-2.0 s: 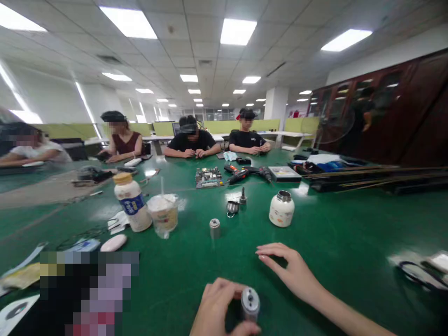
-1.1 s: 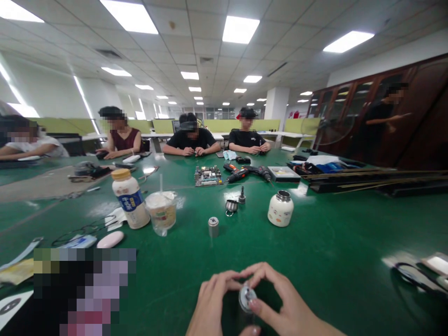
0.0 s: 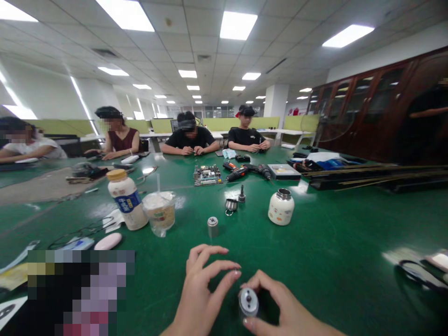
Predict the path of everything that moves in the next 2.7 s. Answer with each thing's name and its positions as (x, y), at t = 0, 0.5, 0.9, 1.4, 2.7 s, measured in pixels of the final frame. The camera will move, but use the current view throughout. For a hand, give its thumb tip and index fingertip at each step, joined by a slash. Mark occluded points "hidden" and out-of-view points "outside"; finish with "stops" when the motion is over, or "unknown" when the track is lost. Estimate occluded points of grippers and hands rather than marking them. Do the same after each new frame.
left hand: (234, 273)/(240, 270) (247, 301)/(261, 292) (243, 307)/(251, 265) (244, 302)/(250, 265) (238, 293)/(237, 280)

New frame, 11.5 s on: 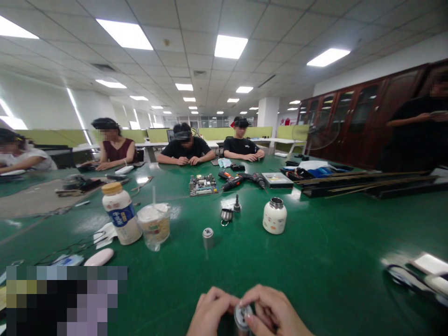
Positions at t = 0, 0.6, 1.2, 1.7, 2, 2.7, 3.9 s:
silver cylindrical motor: hidden hidden (244, 320) (244, 327) (242, 319) (242, 321) (254, 324)
right hand: (244, 321)/(237, 312) (252, 274)/(247, 272) (248, 287)/(243, 288) (245, 314)/(233, 324) (248, 316)/(234, 301) (246, 296)/(240, 295) (252, 317)/(247, 314)

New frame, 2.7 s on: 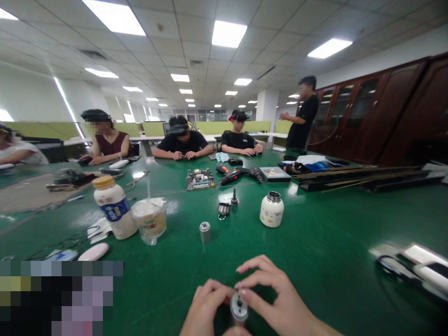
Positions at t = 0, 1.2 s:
silver cylindrical motor: (239, 310) (250, 312)
left hand: (250, 334)/(239, 304) (251, 329)/(252, 303)
right hand: (242, 287)/(236, 286) (248, 306)/(243, 304)

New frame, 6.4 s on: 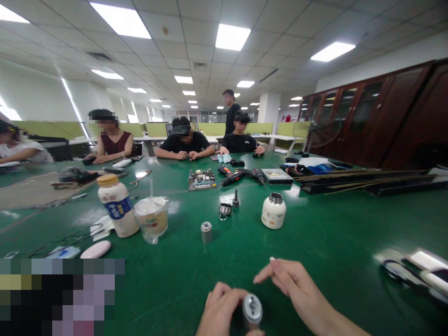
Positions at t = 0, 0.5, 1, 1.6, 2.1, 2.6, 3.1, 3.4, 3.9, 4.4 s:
right hand: (267, 262)/(258, 296) (248, 303)/(243, 303) (261, 263)/(258, 258) (248, 298)/(243, 300) (245, 303)/(243, 306) (248, 304)/(243, 312) (245, 308)/(255, 312) (252, 276)/(257, 284) (258, 262)/(255, 259) (249, 302)/(245, 306)

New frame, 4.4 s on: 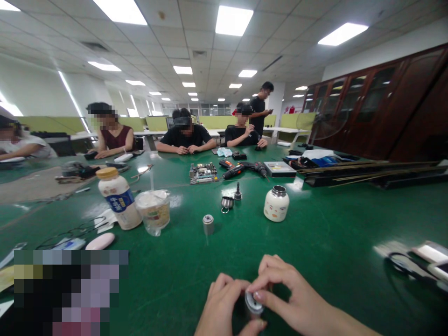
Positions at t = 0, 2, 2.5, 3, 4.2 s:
right hand: (252, 293)/(247, 297) (251, 292)/(252, 299) (262, 265)/(260, 284) (250, 296)/(248, 298) (253, 289)/(242, 291)

